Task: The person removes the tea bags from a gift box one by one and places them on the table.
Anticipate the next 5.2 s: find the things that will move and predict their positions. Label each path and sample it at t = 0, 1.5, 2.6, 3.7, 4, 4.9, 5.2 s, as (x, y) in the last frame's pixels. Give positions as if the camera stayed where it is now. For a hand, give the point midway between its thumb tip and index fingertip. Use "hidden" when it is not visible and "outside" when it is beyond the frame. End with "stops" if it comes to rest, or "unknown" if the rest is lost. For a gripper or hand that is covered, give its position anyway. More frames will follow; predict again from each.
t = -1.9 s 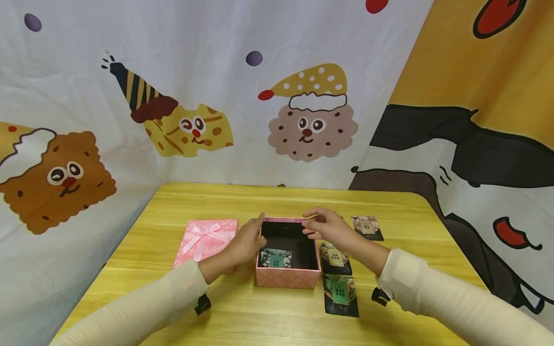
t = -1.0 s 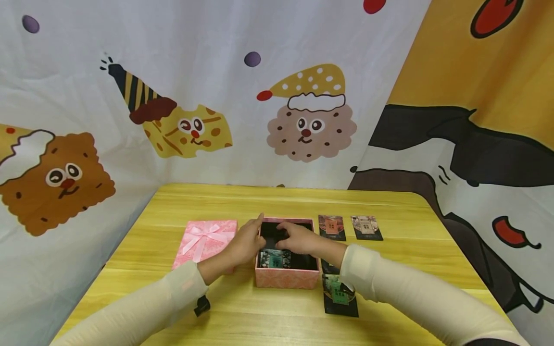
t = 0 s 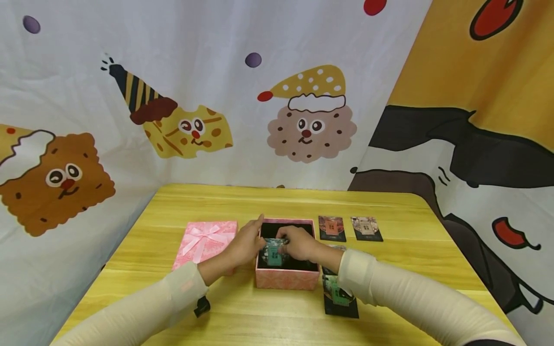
teal tea bag packet: (274, 253) (294, 228) (349, 235) (370, 259) stops
right hand: (278, 249) (293, 213) (352, 222) (376, 246) (378, 247) (359, 237) (348, 234)

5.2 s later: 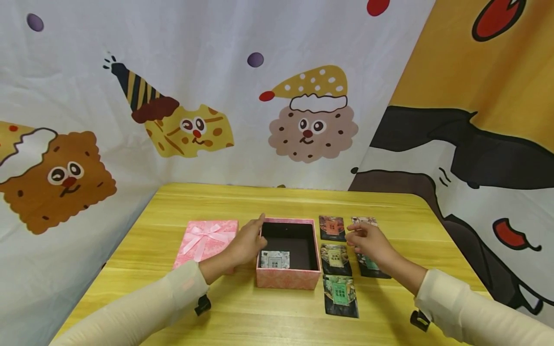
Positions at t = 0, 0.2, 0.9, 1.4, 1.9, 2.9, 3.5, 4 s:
white and gray tea bag packet: (275, 259) (275, 259) (275, 259) (275, 259) (275, 259) (271, 260) (272, 258) (276, 248)
right hand: (349, 234) (339, 230) (303, 224) (281, 230) (275, 234) (279, 260) (278, 262) (275, 246)

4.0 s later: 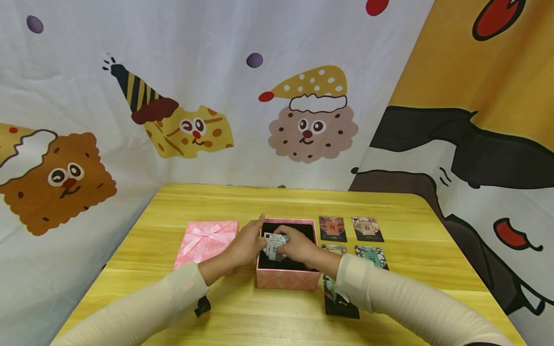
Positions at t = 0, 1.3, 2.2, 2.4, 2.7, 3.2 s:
white and gray tea bag packet: (276, 249) (306, 238) (360, 258) (369, 268) (379, 285) (385, 298)
right hand: (275, 246) (305, 227) (357, 247) (365, 257) (375, 274) (380, 288)

